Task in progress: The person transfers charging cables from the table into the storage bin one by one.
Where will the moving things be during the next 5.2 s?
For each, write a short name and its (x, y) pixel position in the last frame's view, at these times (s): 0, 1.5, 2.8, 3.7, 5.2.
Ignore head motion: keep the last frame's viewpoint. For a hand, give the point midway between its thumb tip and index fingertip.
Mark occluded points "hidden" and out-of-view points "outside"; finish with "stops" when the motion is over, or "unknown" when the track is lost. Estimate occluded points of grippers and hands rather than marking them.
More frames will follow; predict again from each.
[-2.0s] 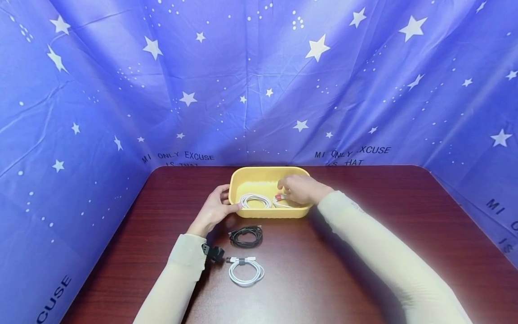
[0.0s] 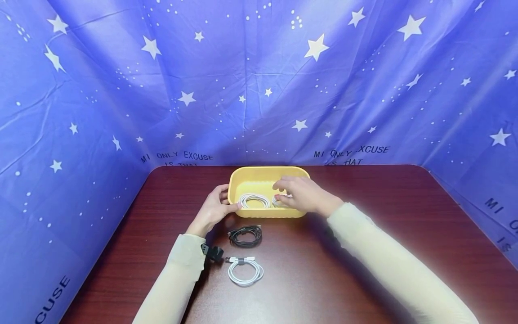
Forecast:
right hand: (281, 195) (267, 203) (249, 216) (245, 227) (243, 234)

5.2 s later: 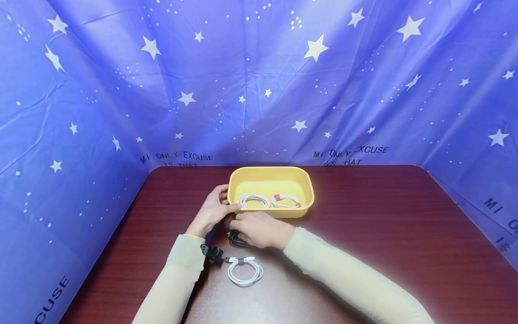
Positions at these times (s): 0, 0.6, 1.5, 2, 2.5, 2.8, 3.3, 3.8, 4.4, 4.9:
coiled black charging cable: (242, 239) (244, 239) (244, 240) (244, 240) (245, 240) (246, 239) (250, 233) (255, 226) (264, 217) (271, 206)
right hand: (243, 234) (246, 234) (247, 234) (247, 233) (247, 233) (248, 232) (251, 228) (255, 220) (264, 212) (271, 201)

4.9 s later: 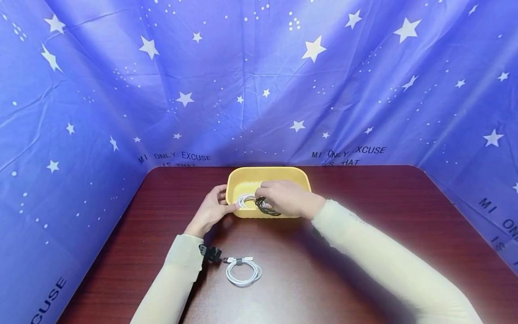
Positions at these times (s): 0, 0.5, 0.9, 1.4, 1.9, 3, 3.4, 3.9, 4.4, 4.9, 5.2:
coiled black charging cable: (270, 206) (274, 196) (277, 191) stops
right hand: (269, 201) (275, 192) (278, 185) (279, 187) (283, 182) stops

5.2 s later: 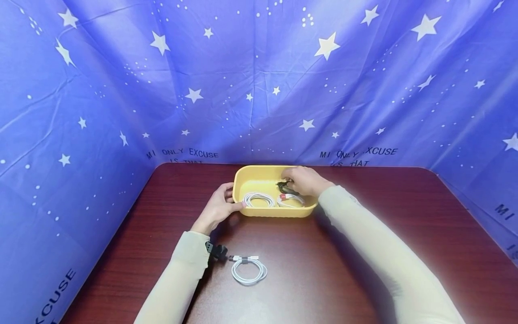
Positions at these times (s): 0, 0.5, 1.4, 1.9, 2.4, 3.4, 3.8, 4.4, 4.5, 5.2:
right hand: (291, 182) (292, 182) (291, 186) (289, 188) (286, 190) (284, 196) (282, 199) (279, 202) (279, 203) (275, 211)

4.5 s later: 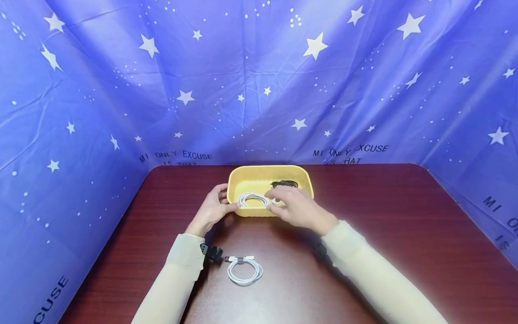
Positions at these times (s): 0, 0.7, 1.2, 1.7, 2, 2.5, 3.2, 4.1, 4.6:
right hand: (272, 202) (269, 211) (263, 218) (258, 228) (256, 232) (252, 241) (251, 253) (249, 261) (249, 265)

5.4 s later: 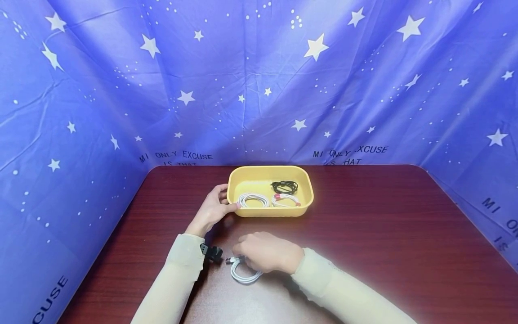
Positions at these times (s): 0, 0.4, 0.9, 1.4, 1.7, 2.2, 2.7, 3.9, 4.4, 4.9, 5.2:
coiled white cable with gray strap: (246, 269) (246, 269) (249, 266) (252, 259) (253, 253) (255, 240) (258, 225) (260, 201) (261, 194) (263, 188) (262, 185)
right hand: (252, 261) (251, 260) (253, 257) (256, 251) (256, 244) (259, 233) (263, 217) (262, 195) (264, 187) (266, 181) (265, 178)

